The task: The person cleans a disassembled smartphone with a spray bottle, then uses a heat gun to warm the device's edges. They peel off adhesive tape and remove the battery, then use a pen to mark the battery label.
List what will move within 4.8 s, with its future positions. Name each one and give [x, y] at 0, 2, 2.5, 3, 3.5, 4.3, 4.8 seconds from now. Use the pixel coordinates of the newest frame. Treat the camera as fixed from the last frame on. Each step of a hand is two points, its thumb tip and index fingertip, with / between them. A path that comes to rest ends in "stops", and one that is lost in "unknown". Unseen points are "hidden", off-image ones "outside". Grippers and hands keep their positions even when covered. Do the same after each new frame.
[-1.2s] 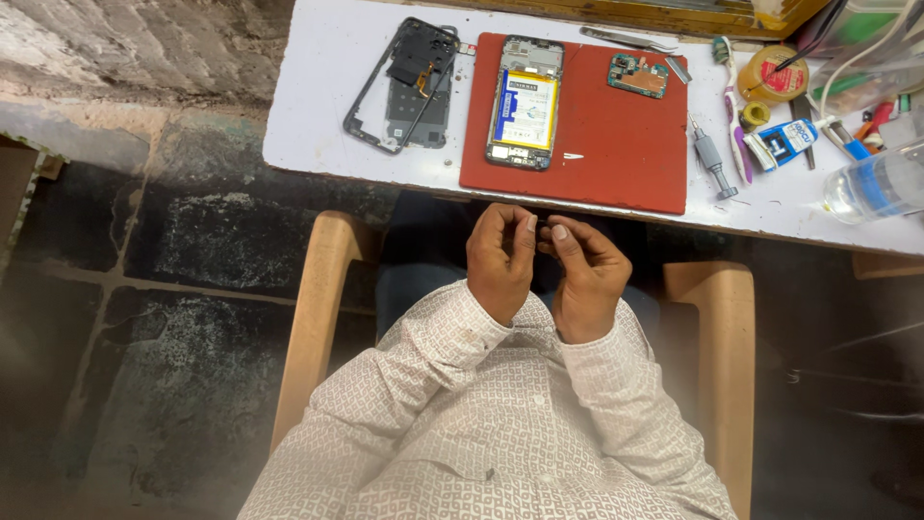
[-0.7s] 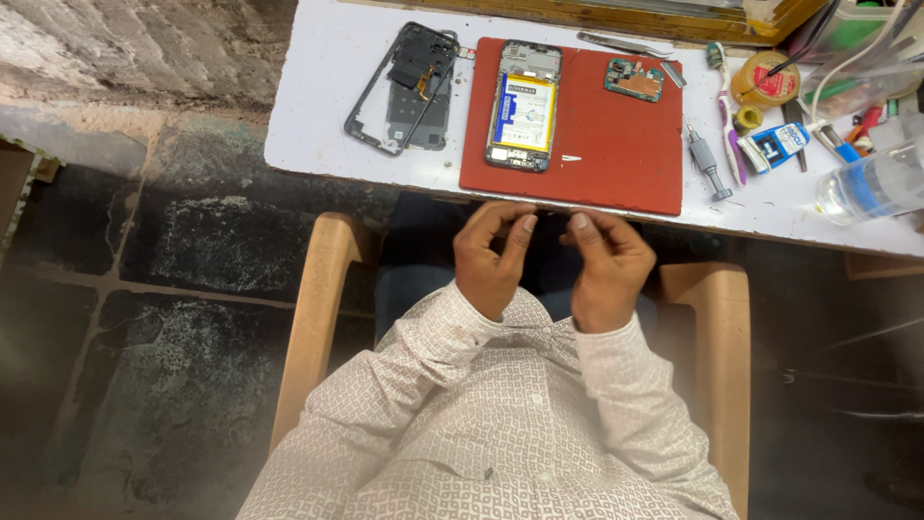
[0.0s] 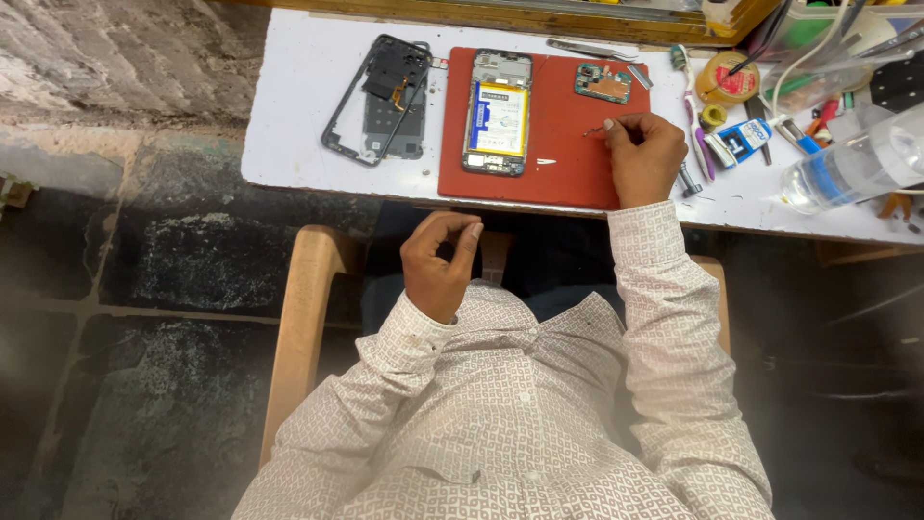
black marker pen with green end: hidden hidden hidden hidden [566, 238] [562, 147] [561, 150]
left hand: [476, 226]/[474, 220] [502, 208]/[486, 182] [512, 222]/[500, 198] [565, 259]/[542, 196] [527, 265]/[528, 245] [530, 294]/[518, 294] [529, 294]/[518, 292]

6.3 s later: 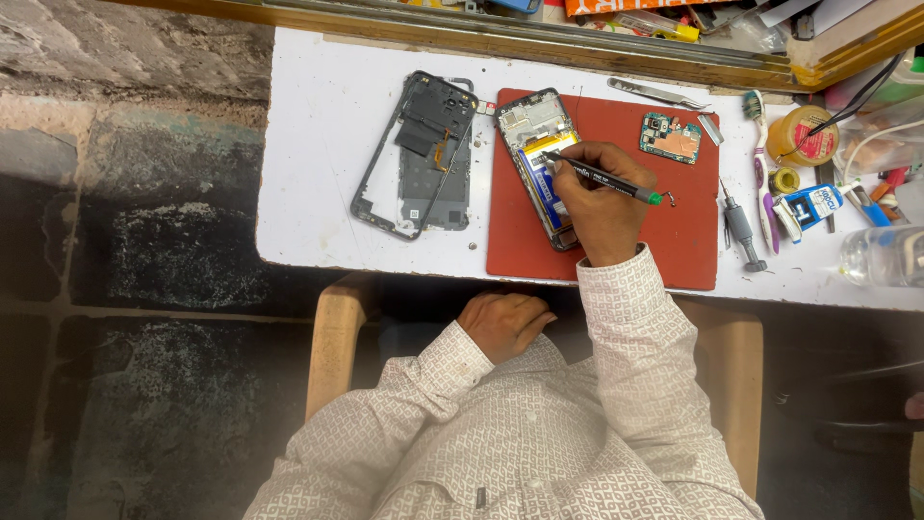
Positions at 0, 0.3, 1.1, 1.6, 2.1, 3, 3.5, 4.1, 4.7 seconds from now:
black marker pen with green end: [602, 176] [598, 176] [603, 177] [601, 175] [605, 176] [608, 174] [613, 173] [667, 299] [621, 301]
green pen cap: hidden hidden hidden hidden hidden hidden hidden [527, 284] [553, 293]
left hand: [551, 319]/[537, 315] [552, 320]/[536, 315] [551, 320]/[535, 316] [551, 319]/[536, 315] [550, 320]/[536, 315] [551, 319]/[536, 315] [551, 319]/[537, 315] [551, 291]/[545, 232] [549, 295]/[590, 243]
right hand: [559, 163]/[564, 153] [556, 166]/[560, 153] [561, 162]/[565, 151] [561, 162]/[565, 152] [564, 162]/[568, 151] [567, 161]/[571, 150] [574, 155]/[577, 146] [618, 288]/[622, 265] [572, 303]/[577, 282]

